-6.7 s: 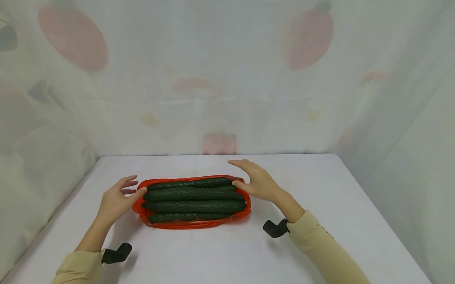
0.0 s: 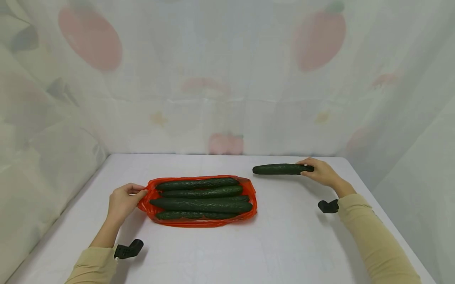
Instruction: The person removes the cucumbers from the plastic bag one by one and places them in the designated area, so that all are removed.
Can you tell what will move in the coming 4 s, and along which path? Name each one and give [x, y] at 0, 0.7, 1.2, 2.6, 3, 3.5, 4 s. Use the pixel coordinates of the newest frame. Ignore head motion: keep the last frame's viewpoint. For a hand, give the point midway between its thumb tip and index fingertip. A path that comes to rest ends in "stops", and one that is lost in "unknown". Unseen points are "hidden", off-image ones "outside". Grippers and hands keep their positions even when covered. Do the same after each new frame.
right hand: [295, 169] [299, 169] [299, 172] [289, 163] [280, 164] [262, 166] [246, 172]

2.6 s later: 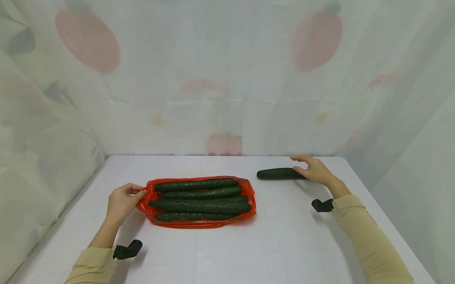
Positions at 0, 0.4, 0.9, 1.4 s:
right hand: [288, 163] [278, 164] [261, 166] [244, 172]

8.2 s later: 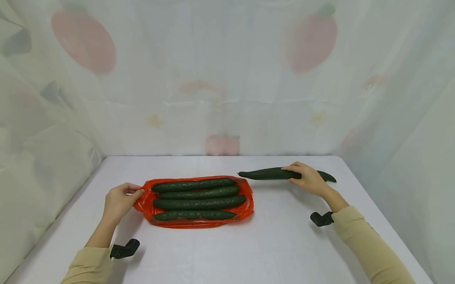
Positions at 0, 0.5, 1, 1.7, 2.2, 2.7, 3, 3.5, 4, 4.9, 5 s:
long straight dark green cucumber: [282, 174] [291, 178] [297, 179] stops
right hand: [282, 176] [291, 179] [296, 180] [298, 182] [297, 182] [297, 182] [296, 182] [295, 181] [294, 181] [281, 174] [278, 174]

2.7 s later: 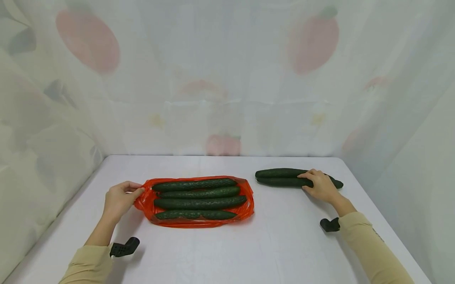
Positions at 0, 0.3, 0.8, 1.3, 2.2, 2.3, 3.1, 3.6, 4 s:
right hand: [297, 183] [297, 183] [296, 182] [295, 182] [282, 175] [279, 174] [242, 177] [217, 190] [206, 201]

